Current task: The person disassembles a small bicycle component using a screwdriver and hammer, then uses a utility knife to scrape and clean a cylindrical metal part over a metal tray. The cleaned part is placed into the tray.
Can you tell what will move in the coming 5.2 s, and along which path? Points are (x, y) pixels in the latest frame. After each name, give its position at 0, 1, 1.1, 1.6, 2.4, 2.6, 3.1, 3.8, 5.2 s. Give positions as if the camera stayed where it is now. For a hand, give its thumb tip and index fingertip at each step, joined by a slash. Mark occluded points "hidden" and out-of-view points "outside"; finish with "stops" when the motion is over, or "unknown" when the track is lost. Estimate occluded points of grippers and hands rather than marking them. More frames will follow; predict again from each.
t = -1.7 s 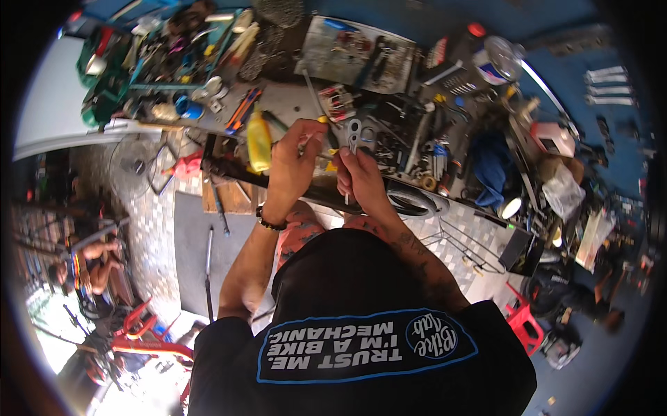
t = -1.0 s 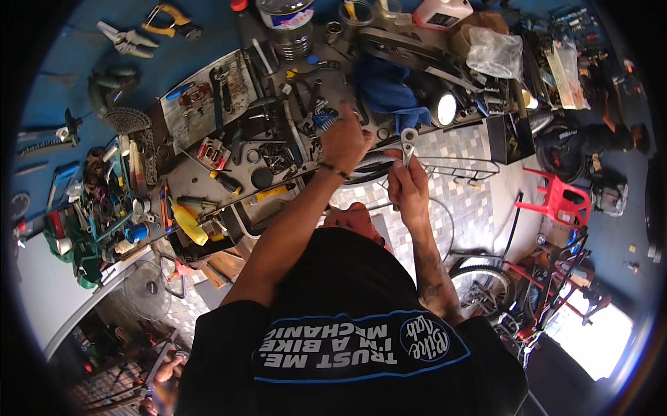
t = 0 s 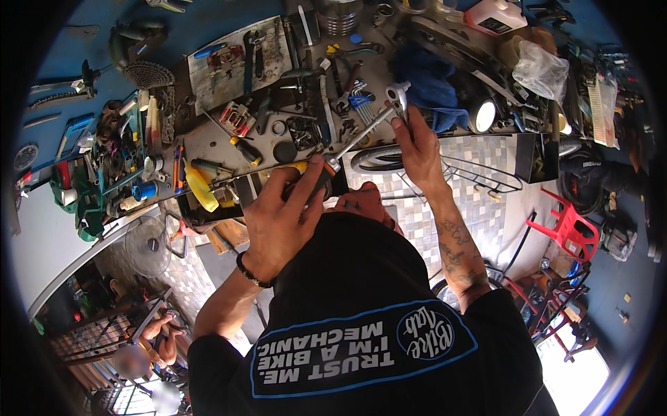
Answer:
silver ratchet wrench with socket: (400, 112) (427, 108) (426, 108) (333, 143) (248, 229) (247, 230) (245, 232) (248, 187) (253, 233)
black and orange handled driver: (331, 165) (355, 137) (362, 131) (390, 119) stops
red and silver bicycle pedal: (237, 119) (237, 119) (237, 119) (237, 119) (237, 119) (240, 118) (244, 116) (223, 147) (208, 209)
dark green T-handle hex wrench: (299, 75) (299, 75) (299, 75) (299, 75) hidden hidden hidden hidden (262, 94)
left hand: (316, 193)/(321, 160) (360, 152)/(353, 127) (368, 147)/(362, 119) (308, 129)/(326, 124) (218, 210)/(235, 213) (218, 209)/(234, 212) (217, 204)/(229, 201) (215, 155)/(230, 149) (206, 209)/(219, 200)
right hand: (397, 121)/(398, 115) (426, 115)/(415, 121) (427, 118)/(414, 122) (336, 155)/(330, 135) (250, 113)/(234, 92) (250, 101)/(243, 87) (273, 119)/(239, 97) (260, 150)/(220, 112) (269, 99)/(260, 86)

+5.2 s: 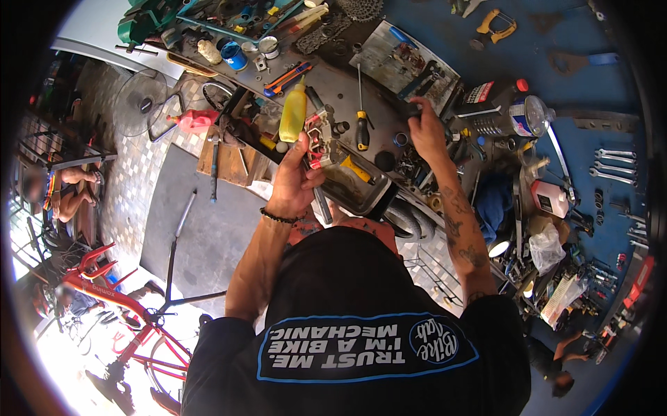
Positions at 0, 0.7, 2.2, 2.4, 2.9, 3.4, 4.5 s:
silver ratchet wrench with socket: (318, 192) (330, 196) (317, 145) (313, 146) (329, 211) (317, 203) hidden
red and silver bicycle pedal: (318, 140) (349, 143) (356, 131) (355, 130) (350, 158) (349, 159) (365, 149)
dark green T-handle hex wrench: (415, 110) (423, 143) (436, 117) (434, 113) (423, 150) (434, 158) (432, 151)
left hand: (298, 135)/(315, 139) (322, 136)/(339, 140) (325, 123)/(327, 134) (320, 121)/(320, 130) (334, 143)/(339, 170) (327, 130)/(331, 163) (327, 133)/(330, 154)
right hand: (406, 115)/(409, 101) (398, 155)/(394, 133) (412, 104)/(409, 130) (405, 101)/(401, 125) (378, 151)/(412, 148) (392, 162)/(412, 158) (410, 154)/(411, 173)

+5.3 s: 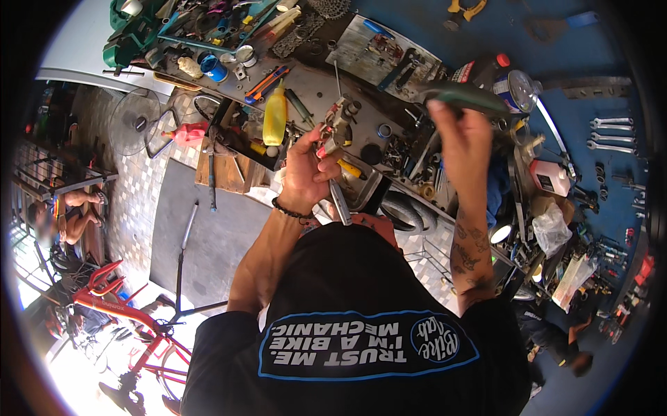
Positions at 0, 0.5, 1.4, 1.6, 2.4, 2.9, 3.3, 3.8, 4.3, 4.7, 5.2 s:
silver ratchet wrench with socket: (336, 192) (346, 199) (298, 171) (316, 184) (335, 199) (337, 205) (338, 206) (339, 205) (353, 202) (356, 204) (352, 182)
red and silver bicycle pedal: (335, 130) (349, 138) (324, 136) (324, 135) (348, 134) (348, 138) (349, 142) (347, 146) (355, 150) (361, 154) (371, 148)
dark green T-handle hex wrench: (464, 99) (474, 84) (441, 123) (435, 97) (444, 35) (442, 46) (456, 66) (458, 80) (469, 120) (426, 114) (426, 114)
left hand: (314, 128)/(329, 130) (330, 139)/(347, 136) (301, 133)/(308, 126) (302, 134)/(313, 129) (329, 134)/(346, 132) (329, 137)/(349, 135) (331, 140)/(346, 146) (325, 143)/(339, 147) (336, 146)/(349, 145) (342, 150)/(355, 147) (350, 140)/(355, 138)
right hand: (436, 99)/(431, 95) (465, 83)/(446, 78) (441, 126)/(430, 104) (429, 117)/(429, 86) (373, 80)/(393, 70) (364, 95)/(370, 67) (378, 99)/(391, 64) (389, 106)/(398, 70) (441, 122)/(428, 107) (461, 167)/(457, 176) (385, 148)/(388, 136)

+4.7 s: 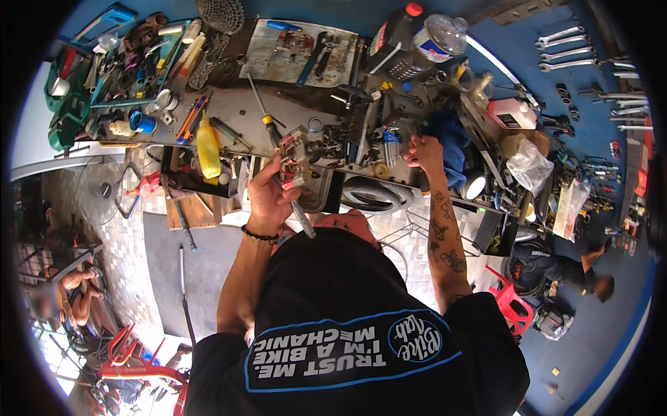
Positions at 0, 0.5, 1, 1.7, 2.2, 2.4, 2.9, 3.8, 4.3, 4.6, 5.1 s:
silver ratchet wrench with socket: (298, 211) (289, 191) (282, 185) (269, 93) (255, 99) (255, 99) (251, 102) (238, 118) stops
red and silver bicycle pedal: (293, 158) (298, 148) (294, 121) (341, 123) (368, 140) (371, 138) (362, 137) (288, 146) (234, 151) (284, 101) (307, 89)
metal pedal spindle: hidden hidden hidden hidden hidden hidden hidden (311, 145) (308, 122) (339, 103) (342, 127)
left hand: (274, 161)/(285, 154) (278, 148)/(284, 144) (258, 135)/(279, 136) (276, 93)/(265, 80) (261, 99)/(256, 88) (261, 100)/(256, 89) (258, 100)/(250, 93) (276, 149)/(287, 147) (231, 151)/(241, 149) (289, 95)/(282, 94) (304, 89)/(301, 88)
right hand: (411, 133)/(410, 144) (311, 145)/(316, 131) (319, 115)/(320, 108) (359, 122)/(353, 118) (371, 145)/(366, 139) (372, 142)/(366, 136) (367, 143)/(361, 136) (311, 148)/(309, 138) (331, 119)/(327, 112) (343, 119)/(343, 112) (350, 129)/(353, 126)

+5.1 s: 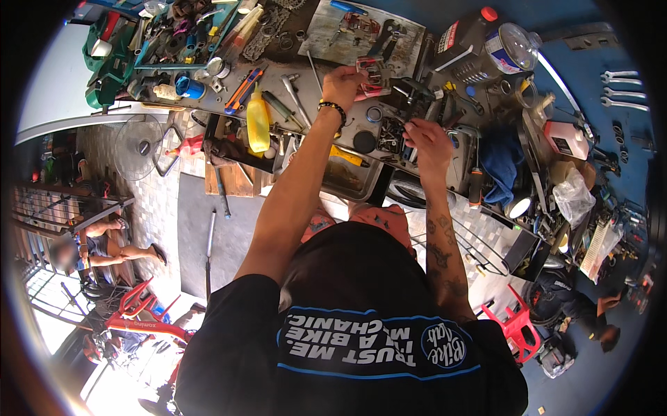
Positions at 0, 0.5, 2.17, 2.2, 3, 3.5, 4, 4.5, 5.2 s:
silver ratchet wrench with socket: (295, 97) (290, 91) (316, 127) (316, 127) (303, 110) (304, 114) (312, 74) (299, 96) (297, 90)
metal pedal spindle: (401, 122) (404, 106) (341, 94) (341, 94) (363, 95) (363, 100) (375, 68) (341, 55) (331, 51)
left hand: (366, 75)/(362, 73) (301, 76)/(285, 68) (310, 104)/(306, 80) (310, 104)/(306, 80) (337, 102)/(336, 96) (334, 106)/(335, 106) (319, 74)/(316, 68) (304, 69)/(298, 63) (283, 67)/(273, 60)
right hand: (409, 126)/(412, 122) (403, 115)/(406, 108) (355, 91)/(374, 91) (356, 90)/(377, 94) (390, 82)/(394, 111) (383, 101)/(389, 109) (384, 79)/(392, 72) (339, 61)/(348, 54) (355, 93)/(378, 66)

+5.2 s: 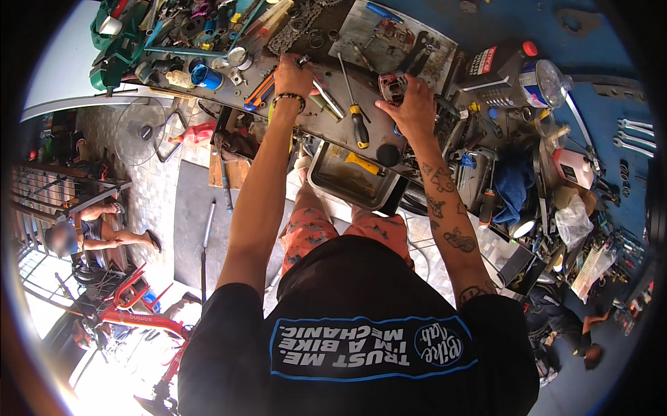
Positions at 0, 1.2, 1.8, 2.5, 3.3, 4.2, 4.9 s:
red and silver bicycle pedal: (393, 89) (347, 184) (273, 232) (241, 189) (251, 200) (240, 175) (241, 170)
steel punch rod: (252, 169) (252, 169) (252, 169) (252, 169) (245, 198) (406, 110) (396, 119)
left hand: (309, 66)/(298, 56) (343, 202)/(327, 169) (267, 238)/(261, 223) (245, 192)/(238, 187) (256, 198)/(247, 194) (244, 176)/(237, 175) (246, 172)/(238, 170)
right hand: (381, 102)/(407, 77) (361, 190)/(353, 163) (294, 226)/(260, 208) (265, 182)/(266, 175) (245, 206)/(242, 202) (416, 107)/(427, 105) (428, 130)/(433, 129)

